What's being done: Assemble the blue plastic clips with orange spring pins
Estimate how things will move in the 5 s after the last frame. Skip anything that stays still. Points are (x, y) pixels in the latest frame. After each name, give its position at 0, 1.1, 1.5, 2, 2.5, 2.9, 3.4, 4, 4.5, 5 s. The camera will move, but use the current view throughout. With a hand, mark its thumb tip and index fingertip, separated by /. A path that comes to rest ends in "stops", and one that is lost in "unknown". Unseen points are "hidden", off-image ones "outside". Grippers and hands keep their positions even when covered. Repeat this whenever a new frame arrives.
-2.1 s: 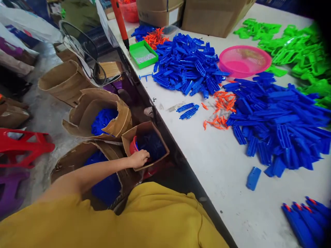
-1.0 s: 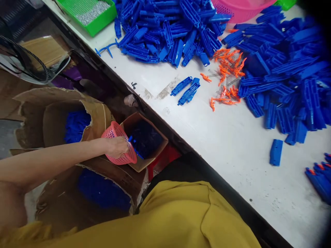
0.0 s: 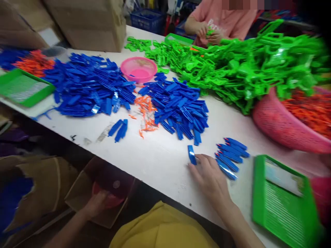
blue ribbed clip base: (115, 128) (126, 135) (125, 145) (154, 164) (166, 175) (171, 176) (174, 172) (178, 189) (178, 171) (181, 169)
blue ribbed clip base: (119, 132) (132, 135) (132, 140) (131, 143) stops
blue ribbed clip base: (124, 129) (136, 132) (139, 136) stops
orange spring pin: hidden hidden hidden (178, 163) (185, 168) (194, 169) (193, 168) (178, 177) (180, 171) (183, 168)
orange spring pin: hidden (142, 148) (163, 161) (181, 174) (205, 191) stops
left hand: (113, 193)/(113, 197) (124, 138)/(125, 137) (129, 145)/(131, 145) (159, 165)/(155, 162) (169, 168)/(168, 170) (172, 169)/(172, 167) (164, 159)/(175, 159) (186, 183)/(182, 178) (176, 163)/(178, 169) (180, 161)/(184, 162)
right hand: (193, 165)/(195, 157) (155, 147)/(151, 141) (174, 160)/(167, 156) (185, 169)/(183, 170) (194, 172)/(191, 172) (203, 174)/(202, 172) (199, 173)/(198, 174) (187, 183)/(184, 181) (185, 176)/(183, 176) (190, 175)/(188, 174)

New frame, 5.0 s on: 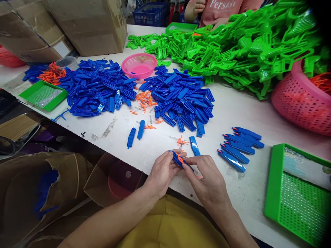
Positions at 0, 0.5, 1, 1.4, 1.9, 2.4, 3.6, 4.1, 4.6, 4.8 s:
blue ribbed clip base: (178, 159) (186, 161) (183, 160) (183, 159) (185, 161) (175, 163) (187, 166) (188, 164) (188, 161) (192, 162)
blue smooth clip cover: (194, 146) (194, 146) (194, 146) (194, 146) (194, 146) (194, 146) (188, 164) (189, 163) (188, 160) (192, 161)
orange spring pin: (180, 158) (182, 157) (183, 158) (183, 158) (181, 156) (168, 159) hidden hidden (176, 155) (179, 156)
left hand: (176, 151)/(182, 152) (179, 152)/(186, 149) (179, 152)/(186, 148) (178, 151)/(186, 148) (185, 153)/(186, 149) (172, 151)/(174, 151) (176, 148)/(185, 152) (190, 156)/(187, 154) (187, 156)/(188, 152) (192, 159)/(190, 158)
right hand: (187, 165)/(185, 164) (189, 163)/(186, 163) (190, 163)/(186, 162) (189, 163)/(186, 161) (188, 164)/(186, 165) (210, 150)/(200, 145) (192, 169)/(188, 158) (192, 169)/(188, 158) (194, 170)/(195, 157) (199, 171)/(199, 158)

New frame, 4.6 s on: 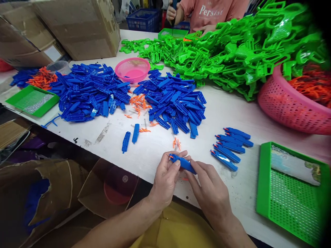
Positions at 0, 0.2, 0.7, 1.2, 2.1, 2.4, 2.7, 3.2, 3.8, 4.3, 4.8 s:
blue ribbed clip base: (182, 164) (186, 164) (186, 167) (219, 162) stops
blue ribbed clip base: (126, 142) (126, 142) (126, 142) (127, 136) (136, 153) (138, 156) (155, 174) (161, 173) (172, 174) (172, 168) (171, 168)
blue smooth clip cover: (183, 163) (186, 164) (186, 166) (219, 162) stops
orange spring pin: (171, 158) (173, 159) (174, 160) (209, 152) stops
orange spring pin: (186, 180) (186, 180) (186, 180) (186, 180) (175, 172) (177, 177) (178, 179) (186, 170) (185, 167) (170, 171) (167, 167)
left hand: (181, 158)/(182, 154) (186, 161)/(185, 160) (187, 164)/(183, 166) (138, 147)/(136, 139) (136, 152)/(133, 152) (140, 150)/(137, 150) (158, 167)/(157, 161) (156, 162)/(160, 162) (168, 164)/(171, 163) (164, 159)/(175, 163) (174, 163)/(177, 164)
right hand: (189, 172)/(189, 159) (193, 173)/(192, 160) (193, 172)/(189, 172) (218, 169)/(221, 160) (189, 170)/(175, 165) (191, 177)/(187, 171) (189, 175)/(176, 171) (192, 178)/(189, 176) (192, 172)/(191, 173) (177, 175)/(175, 175) (176, 173)/(176, 175)

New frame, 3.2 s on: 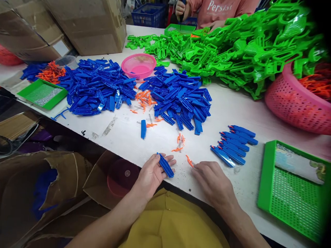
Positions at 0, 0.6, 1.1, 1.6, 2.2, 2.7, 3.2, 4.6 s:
blue ribbed clip base: (165, 165) (176, 166) (176, 161) (175, 160) (179, 165) (176, 170) (179, 166) (182, 166)
blue smooth clip cover: (198, 126) (198, 126) (198, 126) (198, 126) (198, 124) (198, 153) (182, 165) (183, 164)
orange spring pin: (190, 162) (189, 161) (175, 162) (173, 159) (172, 160) (169, 165) (172, 159) (174, 158)
left hand: (161, 155)/(164, 155) (172, 157)/(175, 156) (168, 153)/(179, 156) (178, 157)/(181, 157) (177, 157)/(177, 157) (173, 162)/(174, 160) (166, 151)/(177, 153) (185, 162)/(184, 155)
right hand: (195, 172)/(192, 169) (194, 166)/(194, 167) (180, 167)/(178, 168) (179, 166)/(179, 168) (201, 136)/(197, 127) (198, 157)/(200, 157) (184, 171)/(182, 166) (185, 170)/(186, 161)

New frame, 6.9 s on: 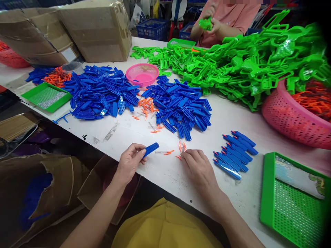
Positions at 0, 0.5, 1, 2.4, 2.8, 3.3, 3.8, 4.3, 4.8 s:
blue ribbed clip base: (148, 150) (139, 158) (156, 172) (173, 183) (177, 184) (178, 185) (176, 179) (176, 177) (176, 175)
orange spring pin: (169, 153) (166, 160) (177, 173) (176, 176) (180, 177) (180, 177) (178, 174) stops
left hand: (146, 150)/(145, 149) (137, 153)/(134, 154) (151, 164)/(152, 161) (179, 174)/(177, 174) (182, 175)/(178, 176) (182, 174)/(177, 177) (169, 164)/(177, 169) (166, 163)/(178, 167) (169, 164)/(179, 164)
right hand: (183, 158)/(180, 156) (176, 172)/(165, 167) (185, 180)/(181, 174) (183, 184)/(182, 183) (187, 183)/(183, 182) (188, 185)/(184, 182) (186, 184)/(183, 183) (182, 182)/(179, 182) (182, 181)/(180, 181)

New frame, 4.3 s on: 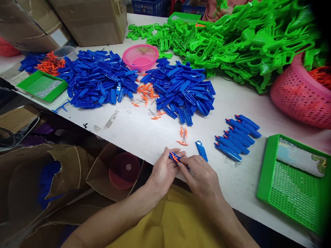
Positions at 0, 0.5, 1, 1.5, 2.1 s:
blue ribbed clip base: (176, 159) (176, 158) (176, 159) (179, 161) (183, 162)
blue smooth clip cover: (202, 151) (202, 151) (202, 151) (203, 151) (186, 161)
left hand: (166, 147)/(179, 150) (170, 148)/(179, 148) (178, 153)/(179, 151) (175, 153)/(178, 150) (170, 146)/(183, 148)
right hand: (182, 164)/(179, 164) (182, 163)/(180, 164) (187, 163)/(182, 161) (203, 155)/(203, 148) (190, 167)/(187, 158)

